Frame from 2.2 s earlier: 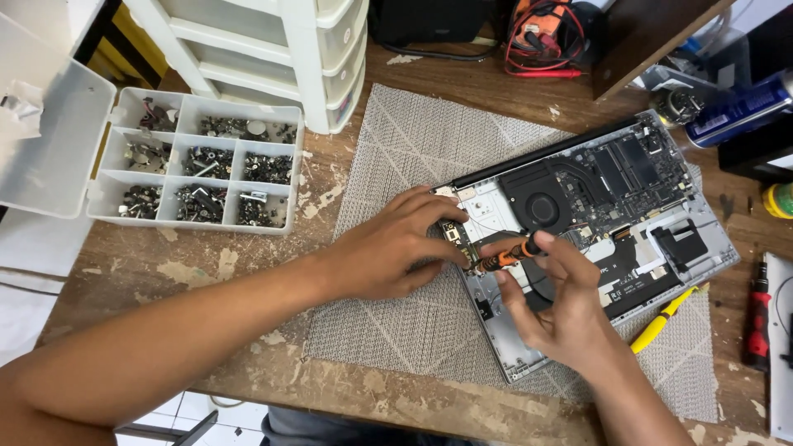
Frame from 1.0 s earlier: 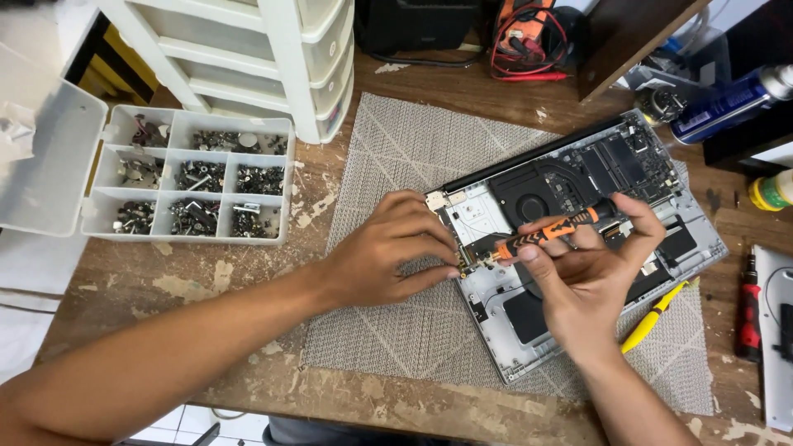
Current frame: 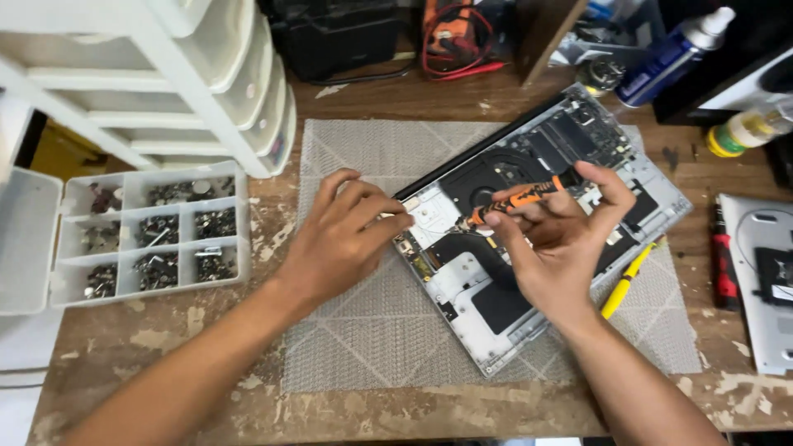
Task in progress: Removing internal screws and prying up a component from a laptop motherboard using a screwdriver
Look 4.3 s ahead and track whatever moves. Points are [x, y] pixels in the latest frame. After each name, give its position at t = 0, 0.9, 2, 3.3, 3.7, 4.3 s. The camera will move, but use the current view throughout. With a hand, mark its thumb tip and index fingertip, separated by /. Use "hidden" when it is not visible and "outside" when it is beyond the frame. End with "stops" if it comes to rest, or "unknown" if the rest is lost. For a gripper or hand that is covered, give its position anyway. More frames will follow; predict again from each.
orange and black screwdriver: [523, 198] [519, 195] [520, 197] [516, 204] [482, 228] [449, 221]
left hand: [397, 222]/[411, 222] [427, 205]/[420, 211] [406, 208]/[407, 216] [418, 238]/[429, 228] [407, 257]/[413, 225] [386, 256]/[400, 233]
right hand: [493, 214]/[572, 178] [494, 214]/[566, 170] [492, 217]/[566, 171] [487, 226]/[558, 181] [464, 247]/[524, 202] [436, 244]/[477, 187]

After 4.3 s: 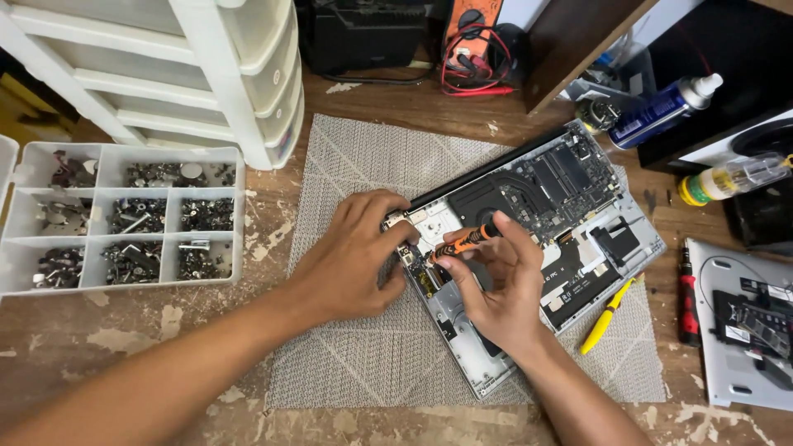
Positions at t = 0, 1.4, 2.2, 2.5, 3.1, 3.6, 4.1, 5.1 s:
orange and black screwdriver: [463, 242] [448, 251] [450, 269] [451, 268] [453, 271] [453, 277] [460, 265] [463, 271]
left hand: [392, 269]/[409, 247] [406, 298]/[424, 205] [412, 301]/[417, 234] [409, 301]/[417, 235] [412, 313]/[421, 261] [410, 306]/[413, 277] [411, 305]/[420, 267] [424, 306]/[413, 206]
right hand: [445, 262]/[499, 211] [425, 260]/[462, 227] [428, 285]/[463, 235] [438, 289]/[461, 245] [446, 289]/[474, 254] [440, 294]/[477, 250] [450, 286]/[487, 243] [447, 288]/[491, 239]

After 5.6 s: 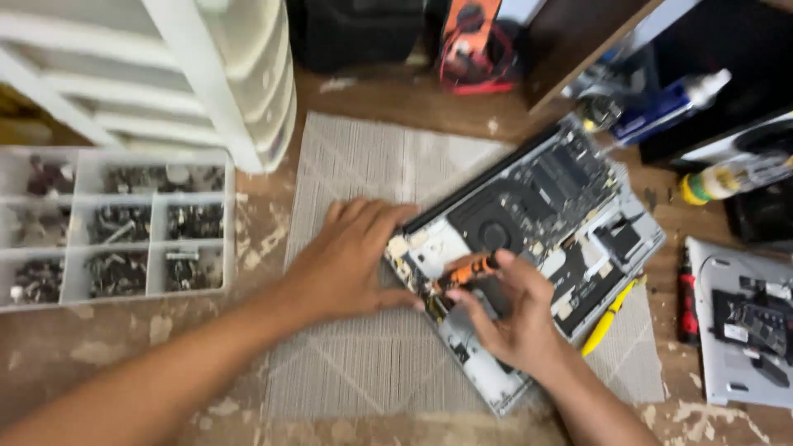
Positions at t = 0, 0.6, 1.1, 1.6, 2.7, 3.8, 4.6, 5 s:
left hand: [422, 319]/[417, 211] [410, 314]/[420, 217] [416, 316]/[418, 221] [417, 314]/[418, 227] [418, 318]/[414, 272] [412, 311]/[420, 265] [413, 318]/[419, 268] [414, 318]/[417, 271]
right hand: [454, 294]/[500, 256] [446, 295]/[495, 242] [445, 294]/[490, 245] [449, 295]/[492, 254] [450, 302]/[490, 270] [455, 295]/[495, 248] [456, 295]/[497, 251] [456, 300]/[494, 255]

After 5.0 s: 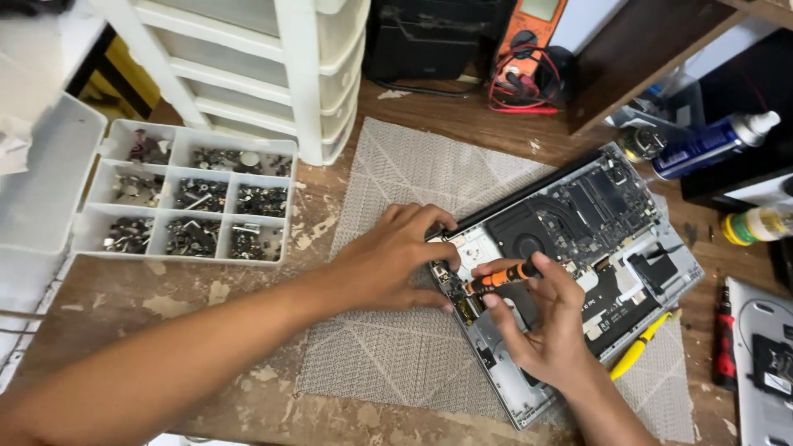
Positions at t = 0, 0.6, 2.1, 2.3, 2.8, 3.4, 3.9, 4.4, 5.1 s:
right hand: [489, 301]/[534, 257] [480, 304]/[532, 271] [481, 303]/[536, 263] [489, 301]/[536, 254] [479, 307]/[531, 269] [494, 300]/[537, 254] [483, 305]/[528, 269] [478, 309]/[523, 272] [487, 301]/[528, 262]

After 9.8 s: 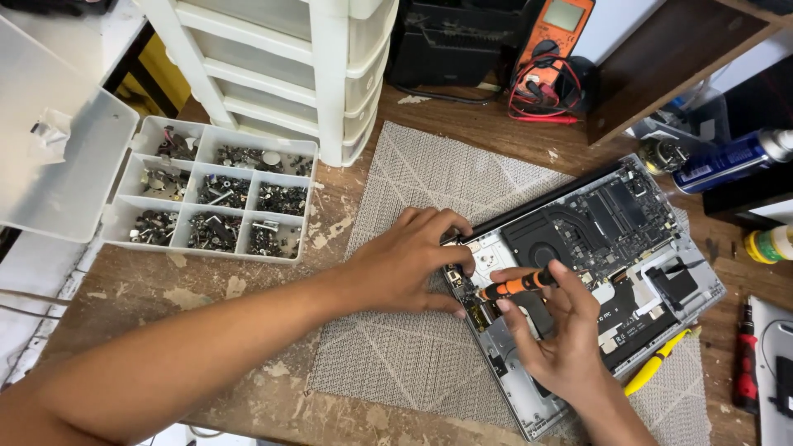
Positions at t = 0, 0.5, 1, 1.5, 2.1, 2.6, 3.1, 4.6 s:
orange and black screwdriver: [515, 285] [512, 292] [513, 287] [516, 290] [568, 269] [564, 267] [577, 262] [594, 258]
left hand: [458, 321]/[467, 275] [458, 321]/[468, 274] [458, 322]/[468, 275] [459, 322]/[467, 276] [474, 308]/[479, 276] [477, 303]/[483, 287] [474, 289]/[482, 278] [482, 269]/[487, 263]
right hand: [506, 305]/[552, 265] [492, 315]/[547, 277] [502, 310]/[550, 275] [499, 311]/[552, 273] [542, 286]/[627, 242] [538, 282]/[619, 239] [551, 275]/[638, 240] [563, 268]/[648, 237]

